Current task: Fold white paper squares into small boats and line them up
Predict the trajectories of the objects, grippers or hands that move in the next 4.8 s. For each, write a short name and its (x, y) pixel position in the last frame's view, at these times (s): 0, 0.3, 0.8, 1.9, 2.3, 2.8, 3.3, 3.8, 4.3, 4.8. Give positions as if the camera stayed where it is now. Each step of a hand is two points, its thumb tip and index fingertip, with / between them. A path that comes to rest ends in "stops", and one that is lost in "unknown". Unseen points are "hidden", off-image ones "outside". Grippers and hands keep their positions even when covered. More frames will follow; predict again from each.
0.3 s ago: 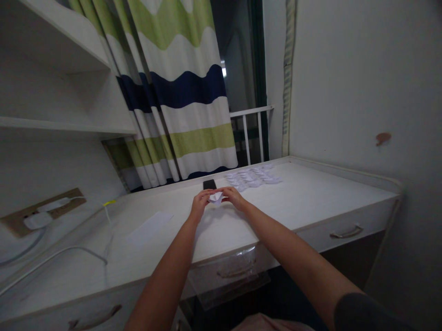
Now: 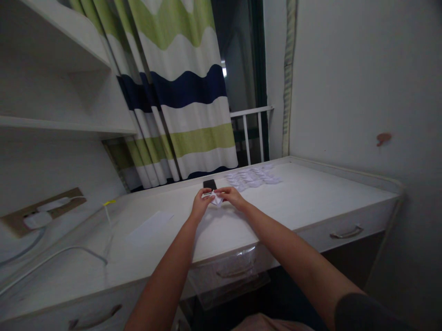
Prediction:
folded white paper: (216, 200) (216, 197) (218, 201) (220, 201) (216, 196) (214, 195) (211, 195) stops
left hand: (215, 196)/(211, 191) (216, 197)/(215, 197) (218, 200)/(218, 201) (219, 199)/(219, 201) (216, 197)/(215, 198) (216, 196)/(214, 196) (215, 195)/(213, 196) (214, 195)/(212, 195) stops

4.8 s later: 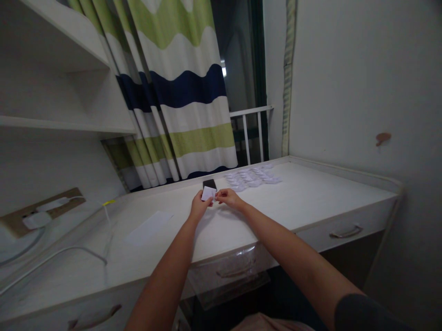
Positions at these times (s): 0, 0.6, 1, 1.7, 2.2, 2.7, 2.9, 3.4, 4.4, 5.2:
folded white paper: (209, 194) (210, 192) (212, 193) (212, 201) (214, 204) (214, 204) (214, 204) (214, 204) (214, 199) (213, 196)
right hand: (214, 199)/(217, 200) (215, 197)/(215, 198) (218, 187)/(220, 191) (215, 201)/(218, 199) (216, 201)/(217, 199) (216, 200)/(217, 199) (216, 201)/(217, 200) (214, 200)/(216, 199) (215, 199)/(218, 194) (217, 196)/(220, 192)

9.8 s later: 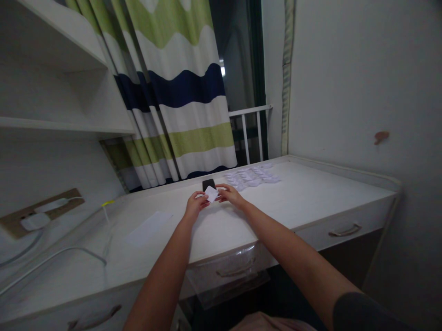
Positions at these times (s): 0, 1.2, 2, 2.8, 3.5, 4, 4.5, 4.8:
right hand: (217, 192)/(213, 188) (214, 195)/(215, 197) (215, 196)/(215, 189) (217, 194)/(215, 191) stops

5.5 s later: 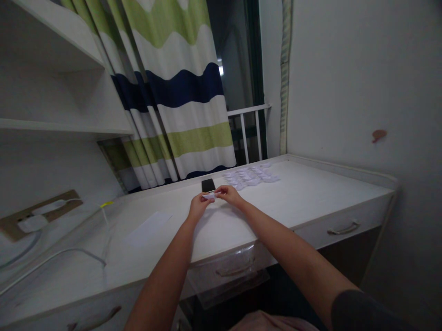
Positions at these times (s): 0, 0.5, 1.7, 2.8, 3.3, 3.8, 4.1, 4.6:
left hand: (215, 201)/(212, 197) (215, 203)/(214, 201) (215, 198)/(214, 197) (209, 193)/(212, 195) (215, 197)/(215, 195) (216, 201)/(215, 193) (216, 201)/(215, 195) (213, 198)/(212, 194)

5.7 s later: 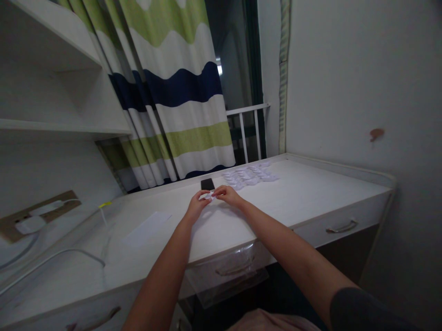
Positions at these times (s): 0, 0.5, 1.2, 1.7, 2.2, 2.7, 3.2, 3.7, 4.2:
left hand: (213, 200)/(210, 193) (213, 203)/(210, 192) (218, 201)/(217, 204) (219, 203)/(218, 206) (220, 204)/(219, 207) (217, 200)/(216, 199) (217, 200)/(215, 196) (216, 199)/(212, 199) (213, 197)/(210, 197)

